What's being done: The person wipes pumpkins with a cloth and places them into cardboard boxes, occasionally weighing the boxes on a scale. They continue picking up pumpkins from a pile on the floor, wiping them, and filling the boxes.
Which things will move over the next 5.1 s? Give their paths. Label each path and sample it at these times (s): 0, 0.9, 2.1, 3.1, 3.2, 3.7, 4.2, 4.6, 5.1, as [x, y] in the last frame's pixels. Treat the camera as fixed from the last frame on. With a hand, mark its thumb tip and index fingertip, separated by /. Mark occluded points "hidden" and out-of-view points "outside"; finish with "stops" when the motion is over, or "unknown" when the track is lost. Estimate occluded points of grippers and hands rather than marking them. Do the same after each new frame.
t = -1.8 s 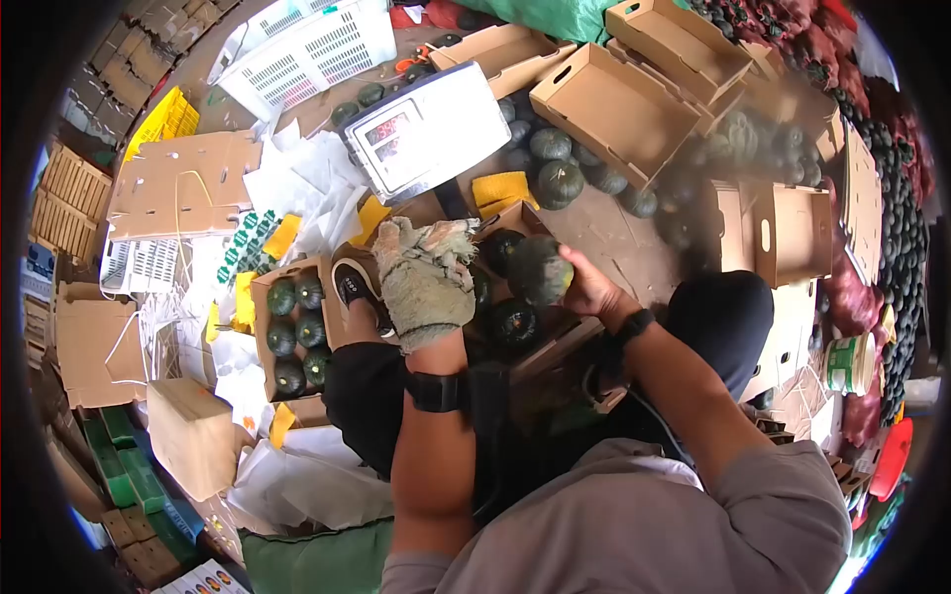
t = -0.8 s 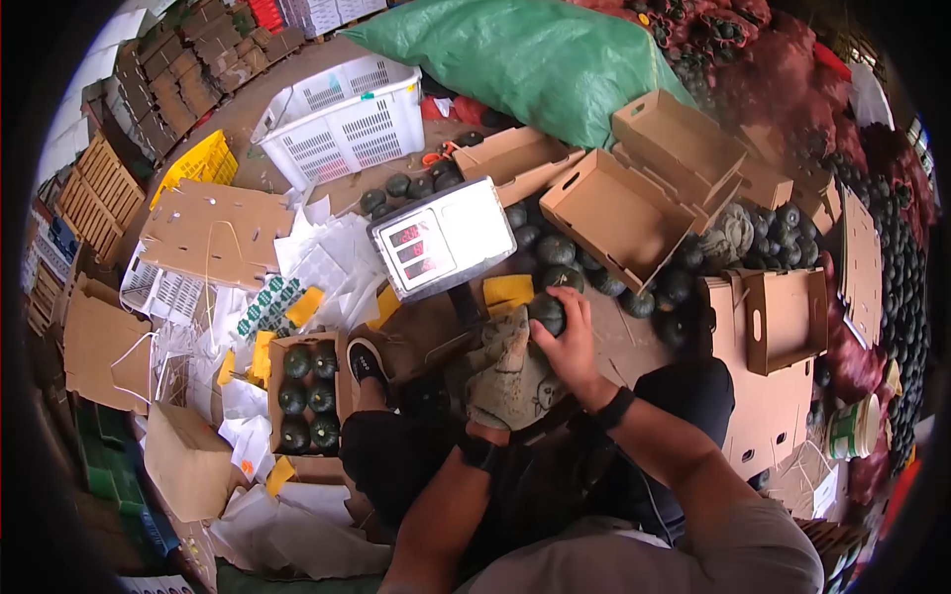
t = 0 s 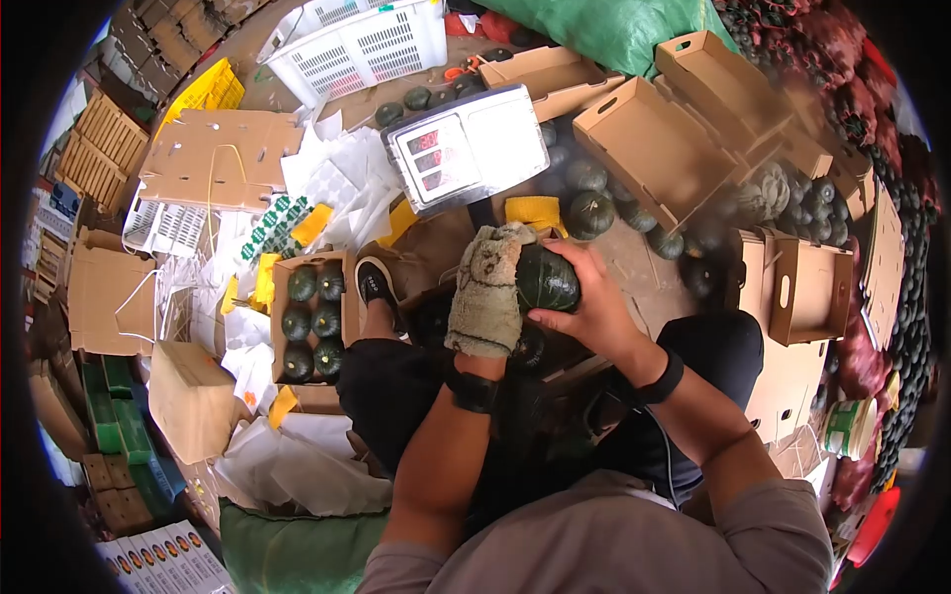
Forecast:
patterned beige cloth: [487, 290] [482, 296] [497, 309] [500, 296] [494, 292] [477, 300] [492, 302] [481, 301] [506, 294]
left hand: [537, 282]/[524, 241] [511, 259]/[506, 246] [536, 284]/[522, 259] [547, 286]/[525, 240] [534, 283]/[524, 242] [524, 279]/[508, 247] [538, 277]/[522, 239] [533, 292]/[514, 246] [552, 281]/[538, 238]
right hand: [537, 313]/[546, 245] [552, 290]/[551, 259] [538, 296]/[573, 243] [544, 302]/[563, 229] [542, 316]/[561, 237] [555, 331]/[556, 241] [542, 302]/[557, 234] [554, 306]/[555, 242] [556, 276]/[579, 232]

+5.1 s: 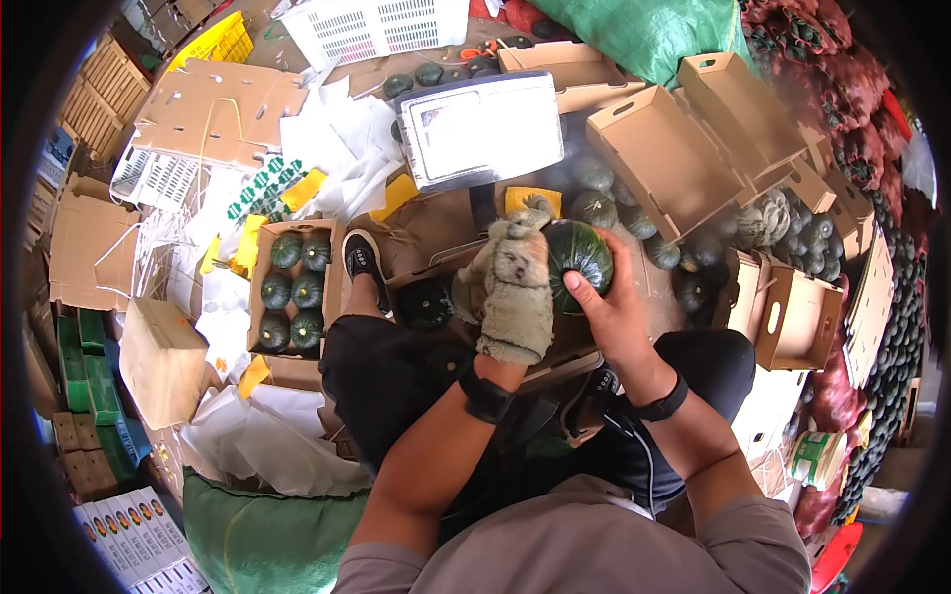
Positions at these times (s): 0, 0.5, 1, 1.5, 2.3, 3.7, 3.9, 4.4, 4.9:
patterned beige cloth: [510, 285] [503, 287] [492, 284] [484, 282] [441, 260] [189, 417] [184, 432] [200, 463] [366, 345]
cardboard produce box: [468, 309] [468, 309] [468, 309] [468, 309] [468, 309] [379, 309] [335, 306] [264, 284] [282, 275]
dark green pumpkin: [572, 264] [572, 267] [562, 287] [554, 288] [550, 316] hidden hidden hidden hidden
left hand: [558, 277]/[551, 231] [562, 284]/[552, 230] [546, 277]/[540, 239] [532, 275]/[526, 242] [415, 215]/[440, 231] [116, 414]/[122, 404] [117, 426]/[121, 406] [111, 424]/[118, 414] [311, 357]/[345, 346]
right hand: [568, 274]/[594, 230] [558, 289]/[596, 236] [555, 318]/[569, 237] [555, 328]/[561, 243] [540, 335]/[547, 289] [461, 343]/[462, 336] [426, 333]/[423, 327] [312, 291]/[320, 295] [426, 236]/[362, 256]

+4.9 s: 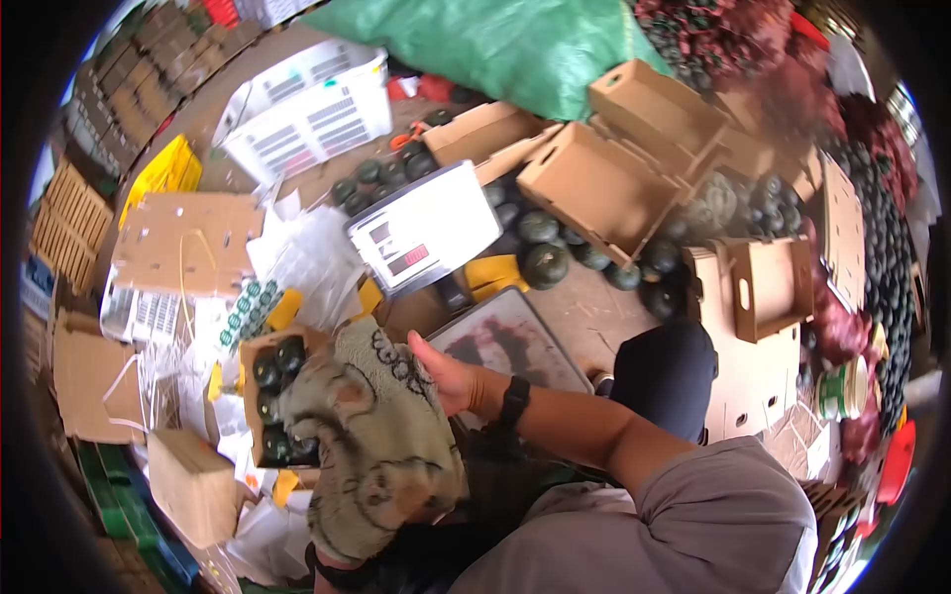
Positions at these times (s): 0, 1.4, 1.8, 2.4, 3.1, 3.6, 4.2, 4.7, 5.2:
patterned beige cloth: [379, 438] [706, 220] stops
cardboard produce box: [600, 190] [596, 165] [500, 322] [482, 377] stops
dark green pumpkin: hidden hidden [627, 237] [626, 239] [515, 324] [511, 317] stops
dark green pumpkin: hidden hidden [581, 224] [581, 224] [574, 222] [607, 256] [535, 366] [543, 369] [543, 369]
mottled green pumpkin: hidden hidden hidden hidden hidden hidden hidden [586, 268] [547, 308]
left hand: [338, 464]/[361, 450] [485, 339]/[492, 342] [488, 303]/[473, 296] [534, 419]/[525, 412] [523, 302]/[502, 299] [542, 320]/[518, 288] [541, 359]/[519, 345] [541, 343]/[533, 325] [546, 285]/[526, 285]
right hand: [398, 351]/[354, 377] [658, 225]/[652, 223] [611, 338]/[591, 343] [645, 232]/[627, 228] [573, 235]/[566, 213] [630, 245]/[598, 239] [576, 262]/[580, 236] [609, 251]/[578, 247] [571, 283]/[557, 269]

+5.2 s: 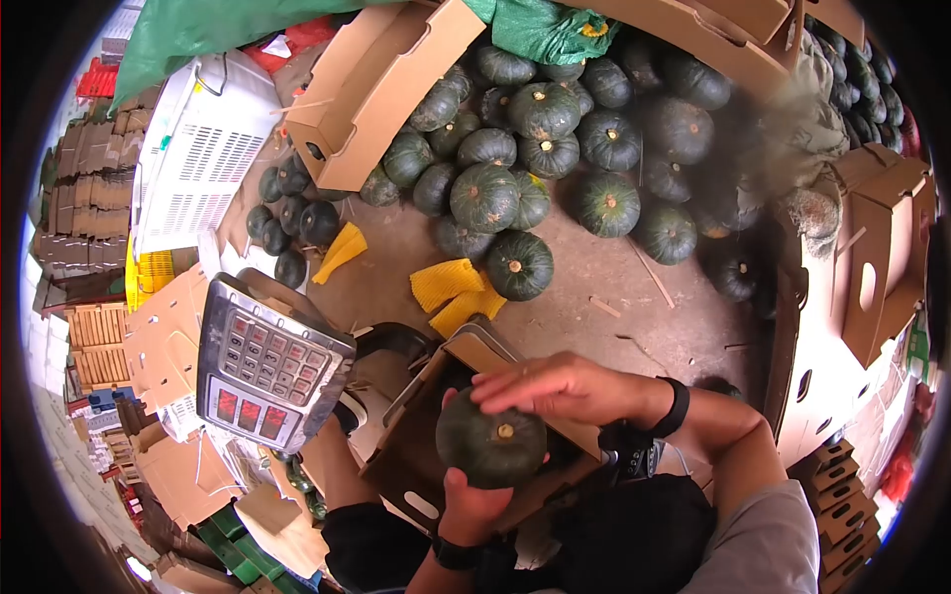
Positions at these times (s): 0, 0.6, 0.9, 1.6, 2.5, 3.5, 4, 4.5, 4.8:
patterned beige cloth: [802, 119] [802, 119] [802, 119] [802, 119] [802, 119] [795, 103] [867, 257] outside outside
mottled green pumpkin: [492, 437] [433, 437] stops
dark green pumpkin: [484, 198] [462, 223] [460, 465] hidden [491, 487] stops
green pumpkin with yellow patch: [528, 200] [528, 200] [514, 198] [459, 493] [457, 516] stops
dark green pumpkin: [519, 264] [519, 264] [519, 264] [519, 264] [569, 474] [402, 469] stops
left hand: [446, 470]/[453, 394] [460, 447]/[408, 414] [444, 492]/[440, 436] [429, 505]/[432, 452] [497, 540]/[524, 464] [370, 562]/[324, 544] unknown
right hand: [528, 397]/[491, 381] [455, 267]/[442, 205] [492, 260]/[479, 220] [503, 387]/[463, 330] [651, 516]/[579, 477] [826, 159]/[824, 160] unknown

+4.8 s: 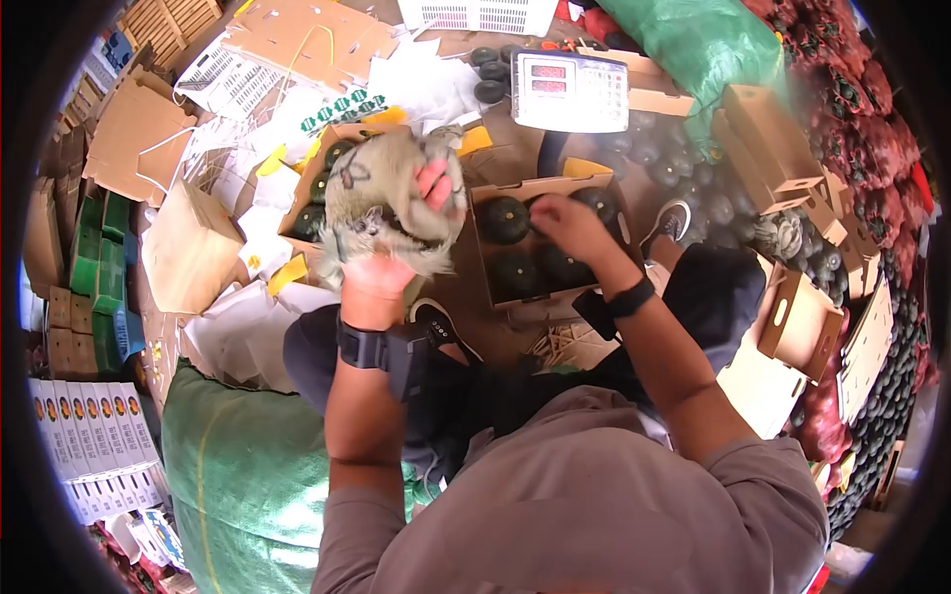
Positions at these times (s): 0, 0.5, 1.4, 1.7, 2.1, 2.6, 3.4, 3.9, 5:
patterned beige cloth: [394, 200] [396, 201] [536, 188] [514, 188] [510, 203] [508, 190] [481, 189] [529, 187] [466, 200]
green pumpkin with yellow patch: [513, 275] [536, 225] [587, 132] [565, 158] [569, 155] [563, 169] [552, 192] [599, 130] [545, 180]
left hand: [344, 186]/[405, 142] [362, 177]/[405, 143] [574, 152]/[580, 131] [558, 169]/[553, 147] [547, 170]/[535, 142] [542, 160]/[541, 141] [536, 171]/[532, 140] [567, 195]/[563, 177] [519, 169]/[519, 155]
right hand: [531, 223]/[530, 211] [549, 207]/[521, 210] [567, 156]/[581, 119] [568, 155]/[570, 125] [571, 166]/[584, 126] [547, 193]/[569, 137] [563, 218]/[556, 152] [637, 125]/[621, 113] [550, 194]/[553, 142]

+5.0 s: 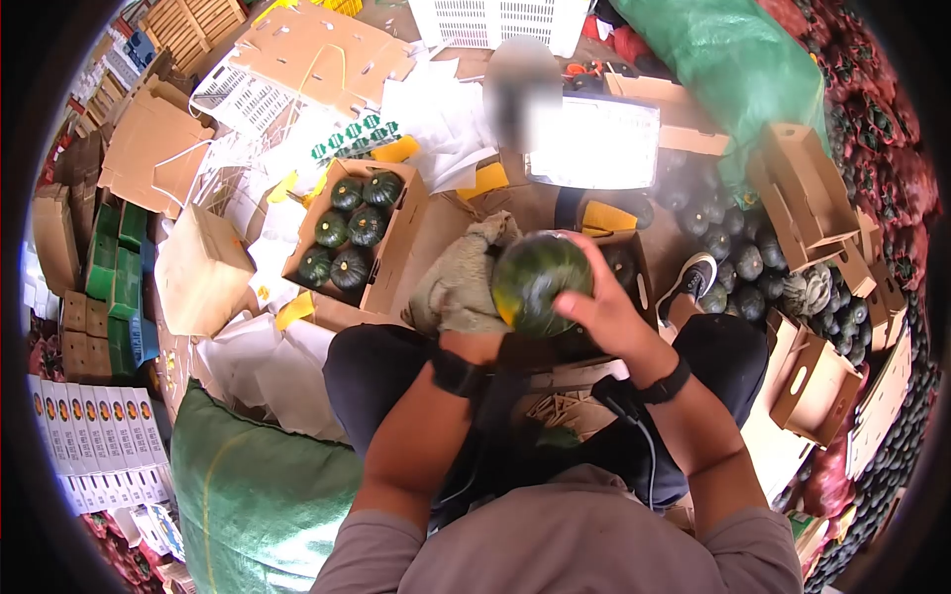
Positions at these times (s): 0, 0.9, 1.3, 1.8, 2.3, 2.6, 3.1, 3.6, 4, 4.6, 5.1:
patterned beige cloth: [461, 282] [480, 291] [437, 280] [420, 273] [498, 299] [506, 274] [502, 279] [491, 270] [490, 269] [500, 282] [488, 272]
dark green pumpkin: hidden hidden hidden [569, 333] [553, 287] [556, 294] [562, 283] [556, 284] [553, 284] [561, 273] [553, 287]
green pumpkin with yellow patch: [542, 285] [532, 263] [517, 297] [520, 341] [520, 341] [520, 341] [520, 341] [520, 341] hidden hidden hidden
left hand: [518, 256]/[520, 236] [487, 235]/[509, 229] [452, 270]/[454, 245] [443, 276]/[431, 242] [544, 264]/[553, 250] [539, 243]/[553, 230] [553, 256]/[554, 240] [521, 231]/[539, 226] [516, 227]/[535, 228] [535, 233]/[545, 227] [521, 233]/[535, 232]
right hand: [545, 306]/[557, 233] [533, 291]/[544, 237] [517, 312]/[510, 268] [552, 337]/[561, 305] [539, 308]/[562, 252] [546, 313]/[566, 253] [551, 286]/[570, 241] [554, 305]/[571, 243] [560, 291]/[569, 236] [549, 300]/[576, 238] [549, 304]/[577, 240]

